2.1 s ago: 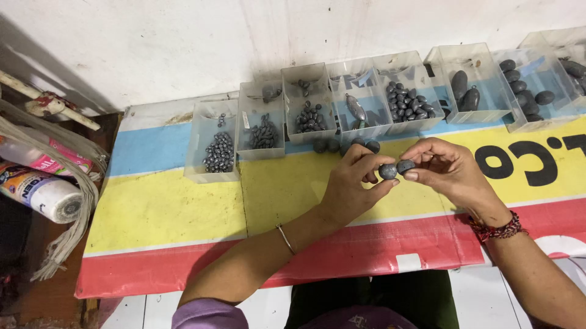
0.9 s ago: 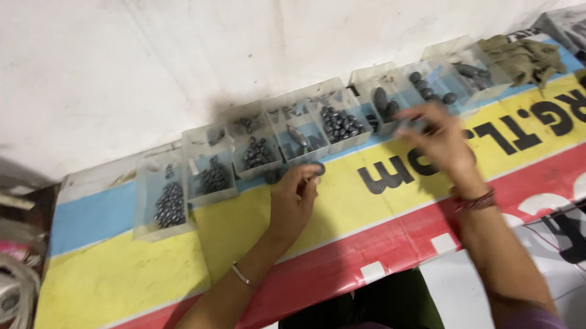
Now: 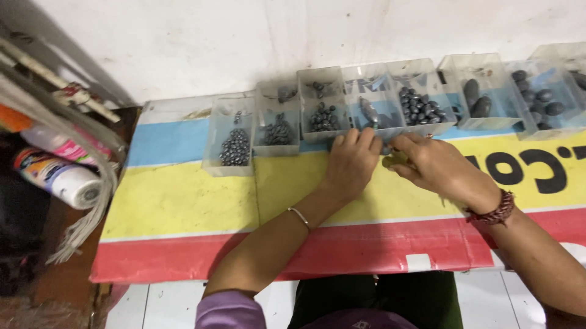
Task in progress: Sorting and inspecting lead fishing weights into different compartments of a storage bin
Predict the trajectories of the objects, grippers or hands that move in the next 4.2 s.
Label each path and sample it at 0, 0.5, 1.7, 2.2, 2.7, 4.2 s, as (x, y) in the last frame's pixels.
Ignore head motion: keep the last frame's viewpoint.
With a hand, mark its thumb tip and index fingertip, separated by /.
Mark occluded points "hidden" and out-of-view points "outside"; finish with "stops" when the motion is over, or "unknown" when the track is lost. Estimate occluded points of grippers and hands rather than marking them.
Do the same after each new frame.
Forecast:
round lead weight: hidden (385, 145) (395, 147) (395, 151) (396, 152) (415, 157)
round lead weight: (386, 149) (395, 148) (416, 144) (415, 149) (417, 152) (433, 159)
left hand: (372, 145)/(372, 150) (385, 152)/(386, 132) (394, 156)/(397, 135) (397, 159)/(398, 141) (396, 160)/(400, 144) (393, 170)/(386, 149)
right hand: (392, 168)/(396, 151) (399, 160)/(398, 138) (418, 156)/(417, 135) (411, 162)/(416, 139) (410, 166)/(414, 143) (415, 173)/(403, 152)

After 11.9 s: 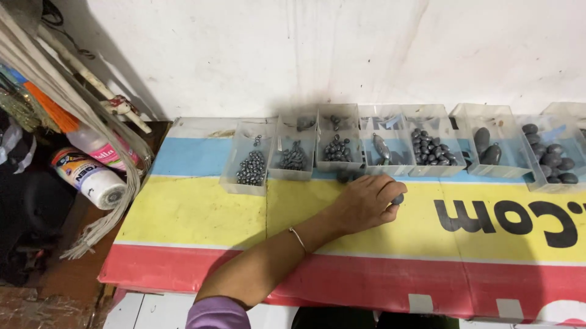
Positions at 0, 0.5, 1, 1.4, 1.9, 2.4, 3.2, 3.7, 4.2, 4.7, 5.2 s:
round lead weight: (397, 198) (393, 198) (395, 195) (404, 197) (413, 195) (416, 194) (417, 198) (418, 194) (421, 204) (565, 162) hidden
round lead weight: hidden hidden (358, 174) (369, 180) (383, 188) (399, 196) (401, 189) (400, 191) (407, 208) (548, 158) hidden
round lead weight: (342, 176) (342, 176) (342, 176) (342, 176) (342, 176) (342, 176) (342, 176) (342, 176) (342, 176) (357, 181) (370, 184)
left hand: (394, 203)/(401, 188) (389, 206)/(399, 190) (394, 206)/(398, 182) (387, 189)/(392, 168) (360, 177)/(361, 176) (398, 207)/(400, 187) (400, 199)/(402, 179) (401, 200)/(400, 182) (398, 196)/(399, 191) (357, 180)/(342, 177) (368, 191)/(365, 181)

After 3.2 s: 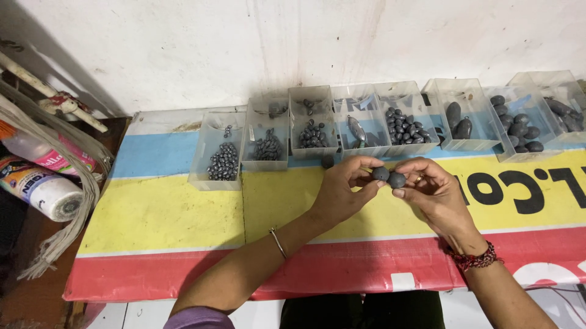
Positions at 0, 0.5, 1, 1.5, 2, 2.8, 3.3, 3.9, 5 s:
round lead weight: (396, 180) (398, 176) (401, 186) (533, 132) hidden hidden hidden hidden hidden
round lead weight: (381, 174) (380, 176) (387, 192) (519, 130) hidden hidden hidden hidden hidden
round lead weight: (327, 161) (327, 161) (327, 161) (339, 166) (350, 170) (393, 191) (480, 146) hidden hidden
left hand: (380, 183)/(381, 162) (382, 184)/(379, 166) (379, 181)/(379, 175) (337, 166)/(321, 164) (348, 177)/(344, 168) (386, 196)/(393, 188) (378, 199)/(377, 189) (374, 192)/(372, 189) (376, 197)/(375, 192)
right hand: (399, 195)/(404, 173) (406, 184)/(399, 165) (385, 198)/(382, 183) (516, 134)/(521, 124) (523, 132)/(538, 127) (409, 196)/(402, 176) (472, 158)/(477, 139) (518, 128)/(510, 126) outside

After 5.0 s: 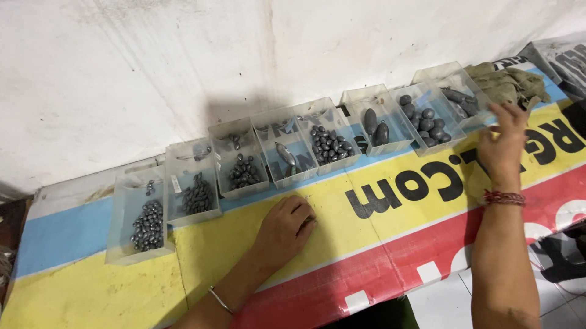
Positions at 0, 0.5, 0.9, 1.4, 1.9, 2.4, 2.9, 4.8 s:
clear plastic bin: (453, 95) (454, 99) (474, 139) (477, 184) (418, 235) (339, 241) (322, 219) (435, 132)
left hand: (313, 222)/(310, 218) (311, 220)/(308, 221) (310, 221)/(306, 223) (311, 224)/(308, 224) (359, 289)/(351, 221) (348, 289)/(347, 223) (338, 256)/(326, 209) (316, 232)/(312, 222)
right hand: (486, 130)/(485, 107) (464, 134)/(468, 116) (470, 168)/(482, 167) (467, 228)/(482, 209) (394, 269)/(418, 269) (326, 301)/(332, 303) (286, 255)/(284, 264) (399, 157)/(393, 159)

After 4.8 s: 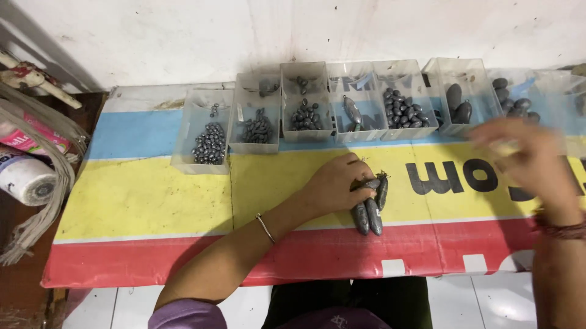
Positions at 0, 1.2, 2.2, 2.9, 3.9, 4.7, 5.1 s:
slim lead sinker with swivel: (382, 192) (390, 174) (390, 170) (396, 169) (400, 165) (562, 122) (584, 113)
elongated lead sinker: (369, 184) (419, 180) (422, 179) (419, 182) hidden hidden hidden
left hand: (371, 191)/(368, 181) (390, 184)/(386, 172) (392, 174)/(383, 166) (384, 166)/(393, 167) (390, 183)/(387, 166) (381, 193)/(381, 181) (375, 184)/(383, 172)
right hand: (485, 138)/(478, 138) (415, 166)/(408, 166) (431, 149)/(428, 143) (412, 170)/(415, 152) (422, 158)/(418, 150) (581, 104)/outside (570, 117)/(577, 105)

